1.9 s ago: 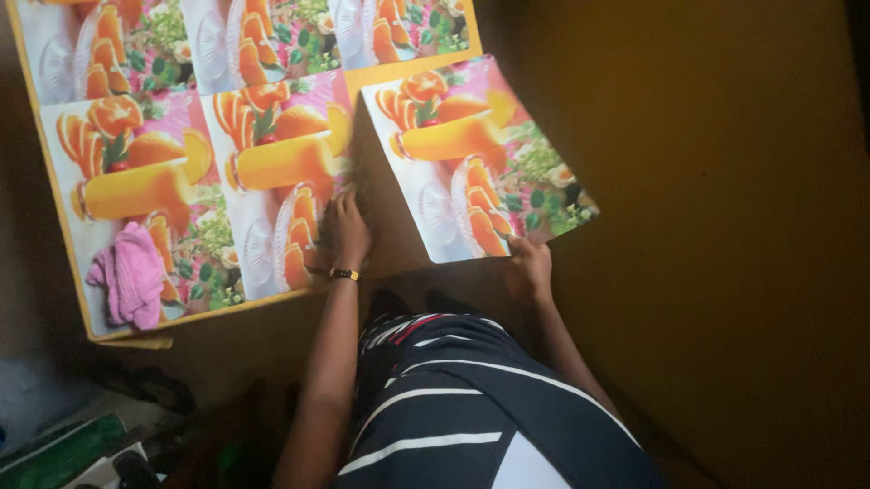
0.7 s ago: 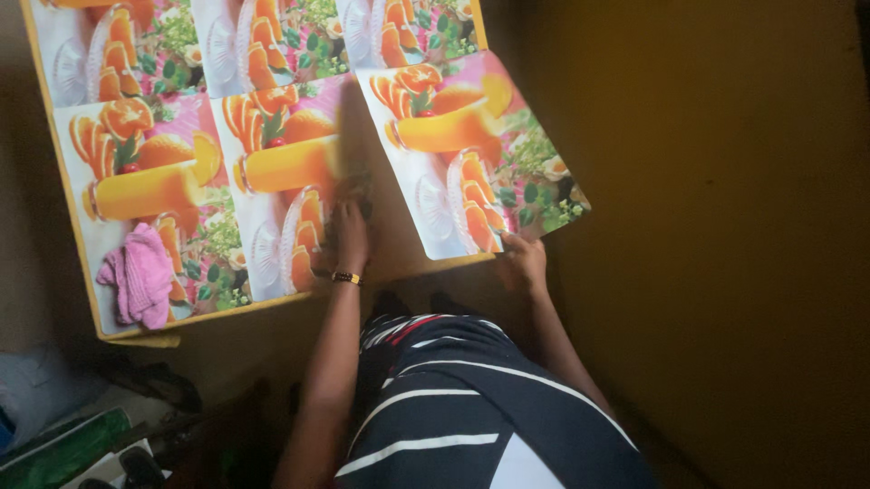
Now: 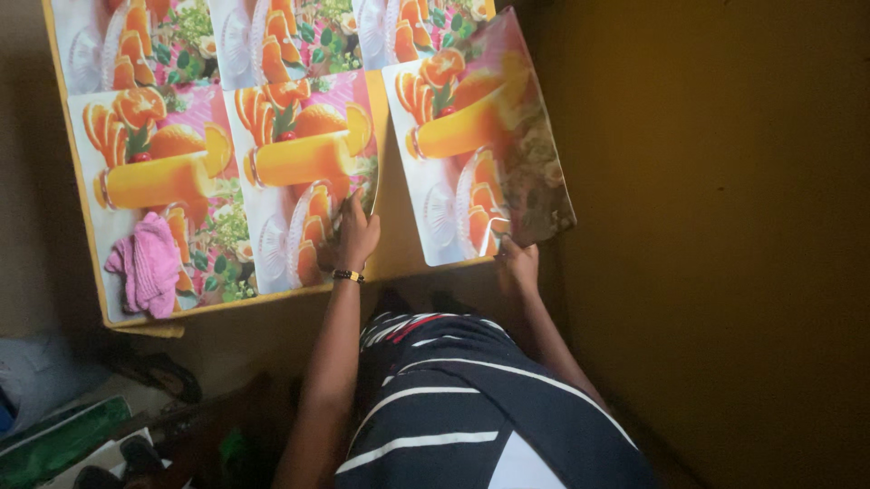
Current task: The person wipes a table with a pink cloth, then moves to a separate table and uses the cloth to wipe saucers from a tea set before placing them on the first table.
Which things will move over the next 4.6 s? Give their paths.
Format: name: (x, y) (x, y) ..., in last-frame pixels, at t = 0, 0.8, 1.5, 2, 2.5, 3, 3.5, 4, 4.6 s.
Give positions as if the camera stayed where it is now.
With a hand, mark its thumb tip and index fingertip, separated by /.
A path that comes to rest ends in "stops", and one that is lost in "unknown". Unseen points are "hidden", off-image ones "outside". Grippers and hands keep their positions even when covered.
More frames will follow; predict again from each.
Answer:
orange juice print placemat: (476, 152) (551, 145) (548, 146) (519, 147) (474, 149) (456, 149) (461, 149) (456, 154) (444, 159)
left hand: (372, 214)/(358, 187) (440, 201)/(439, 197) (468, 221)/(468, 211) (453, 229)/(451, 221) (423, 239)/(421, 230) (410, 244)/(409, 242) (397, 246)/(367, 217) (354, 242)/(352, 233) (354, 242)/(353, 233)
right hand: (504, 237)/(505, 233) (540, 235)/(556, 217) (545, 236)/(558, 221) (525, 236)/(537, 219) (495, 228)/(498, 225) (479, 231)/(485, 232) (487, 231)/(490, 221) (477, 237)/(480, 227) (457, 246)/(466, 226)

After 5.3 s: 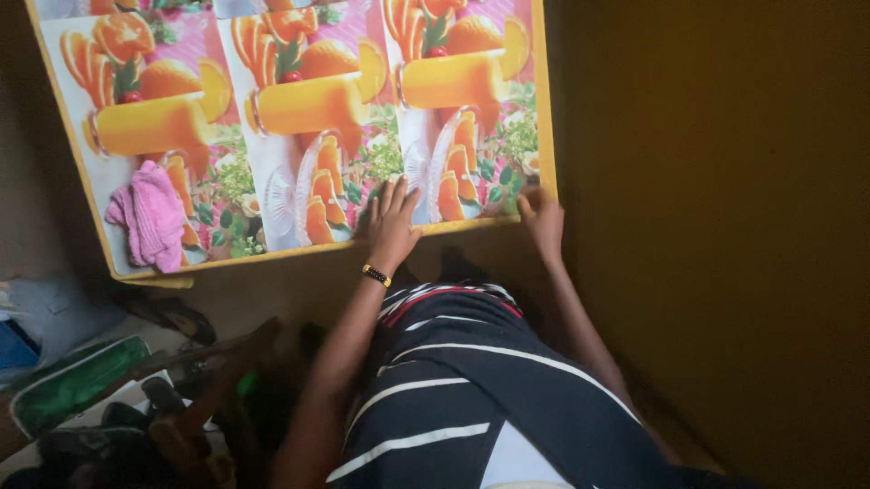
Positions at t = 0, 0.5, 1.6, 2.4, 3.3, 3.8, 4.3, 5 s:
pink cloth: (148, 217) (148, 217) (148, 217) (148, 217) (151, 203) (287, 152) (483, 69) (430, 80)
left hand: (421, 232)/(418, 189) (421, 237)/(424, 194) (424, 237)/(427, 209) (380, 230)/(379, 215) (174, 231)/(134, 221) (258, 209)/(248, 187) (394, 150)/(388, 117) (423, 151)/(414, 113)
right hand: (520, 199)/(526, 194) (523, 203)/(548, 180) (547, 201)/(548, 196) (543, 196)/(555, 183) (217, 225)/(215, 217) (277, 185)/(288, 172) (454, 93)/(473, 88) (525, 50)/(532, 36)

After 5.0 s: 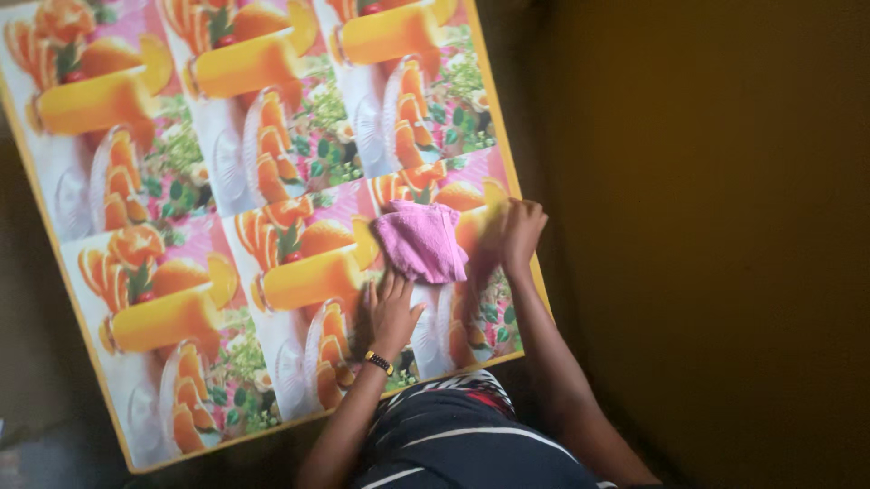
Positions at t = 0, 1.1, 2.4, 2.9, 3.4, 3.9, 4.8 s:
pink cloth: (423, 242) (423, 242) (423, 242) (457, 180) (427, 161) (424, 181) (438, 244)
left hand: (425, 308)/(413, 275) (394, 256)/(391, 250) (367, 216)/(357, 185) (375, 210)/(351, 177) (372, 215)/(349, 180) (370, 215)/(353, 183) (400, 311)/(387, 281)
right hand: (507, 210)/(511, 197) (482, 139)/(503, 114) (460, 142)/(476, 110) (450, 206)/(447, 182) (412, 181)/(425, 158) (426, 201)/(428, 170) (430, 262)/(431, 245)

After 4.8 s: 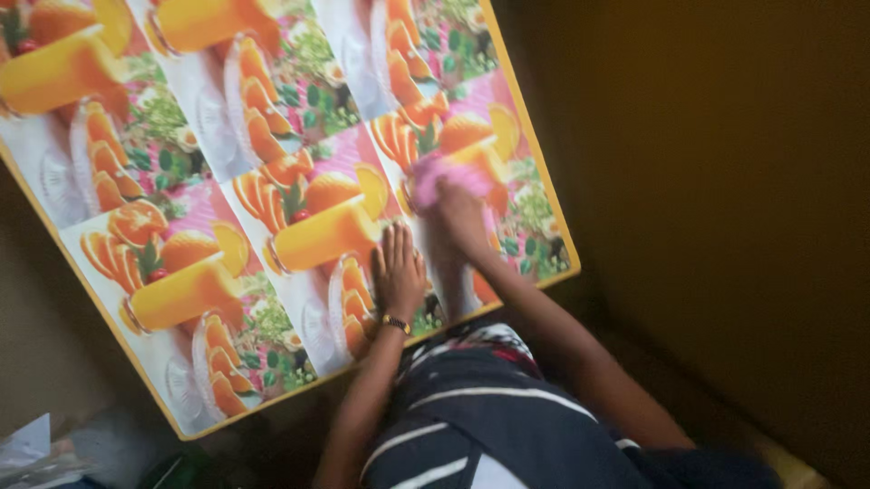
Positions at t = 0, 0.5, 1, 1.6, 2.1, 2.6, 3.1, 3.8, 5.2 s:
pink cloth: (450, 183) (453, 206) (425, 211) (352, 268) (365, 233) (372, 165) (530, 196) (473, 274) (561, 309)
left hand: (421, 256)/(403, 226) (419, 253)/(404, 225) (395, 255)/(379, 232) (344, 309)/(331, 294) (322, 323)/(301, 298) (334, 310)/(305, 288) (403, 288)/(386, 257) (443, 315)/(424, 268) (462, 325)/(468, 283)
right hand: (444, 203)/(442, 186) (451, 233)/(446, 205) (424, 243)/(409, 225) (363, 286)/(352, 265) (366, 260)/(350, 235) (363, 199)/(345, 172) (504, 213)/(519, 196) (492, 281)/(500, 269) (554, 326)/(565, 305)

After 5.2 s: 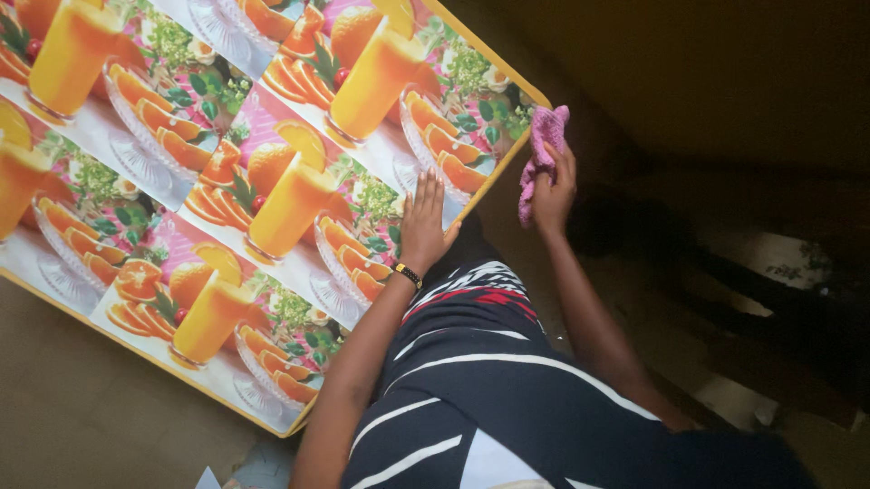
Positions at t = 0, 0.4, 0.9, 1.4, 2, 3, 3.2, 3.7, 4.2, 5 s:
pink cloth: (544, 152) (528, 135) (445, 153) (426, 123) (328, 96) (322, 81) (310, 71) (500, 102) (489, 82) (431, 122)
left hand: (457, 223)/(437, 179) (458, 222)/(438, 180) (452, 220)/(430, 184) (390, 190)/(382, 186) (381, 183)/(373, 169) (383, 201)/(368, 176) (407, 216)/(397, 198) (427, 245)/(425, 231) (438, 245)/(429, 223) (448, 231)/(420, 213)
right hand: (546, 174)/(544, 146) (532, 158)/(527, 132) (451, 173)/(452, 150) (428, 133)/(433, 112) (357, 104)/(333, 87) (342, 105)/(318, 93) (326, 106)/(306, 87) (473, 126)/(472, 97) (472, 105)/(477, 92) (443, 146)/(424, 130)

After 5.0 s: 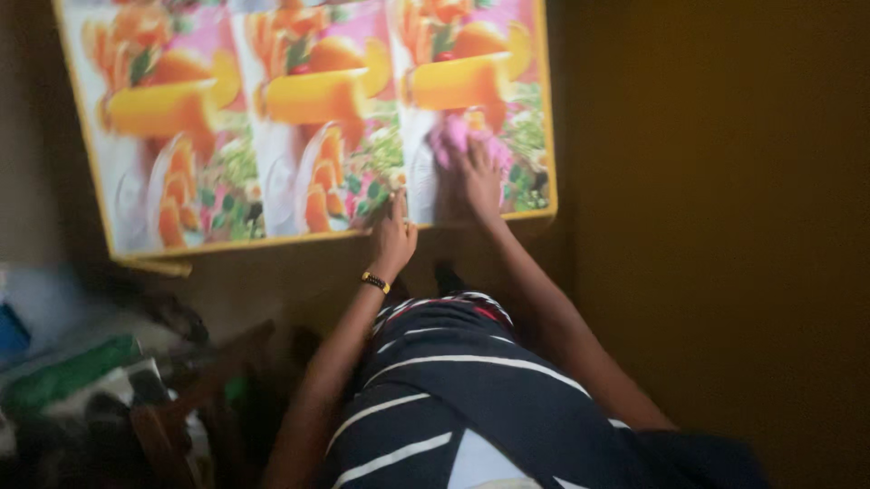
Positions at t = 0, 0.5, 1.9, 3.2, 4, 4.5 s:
pink cloth: (469, 145) (374, 177) (204, 119) (209, 221) outside (93, 80)
left hand: (410, 225)/(403, 193) (334, 245)/(323, 233) (158, 238)/(148, 218) (96, 254)/(97, 243) (10, 171)/(49, 172) outside
right hand: (461, 169)/(460, 146) (385, 198)/(371, 181) (214, 144)/(192, 115) (202, 236)/(202, 214) outside (74, 104)/(99, 84)

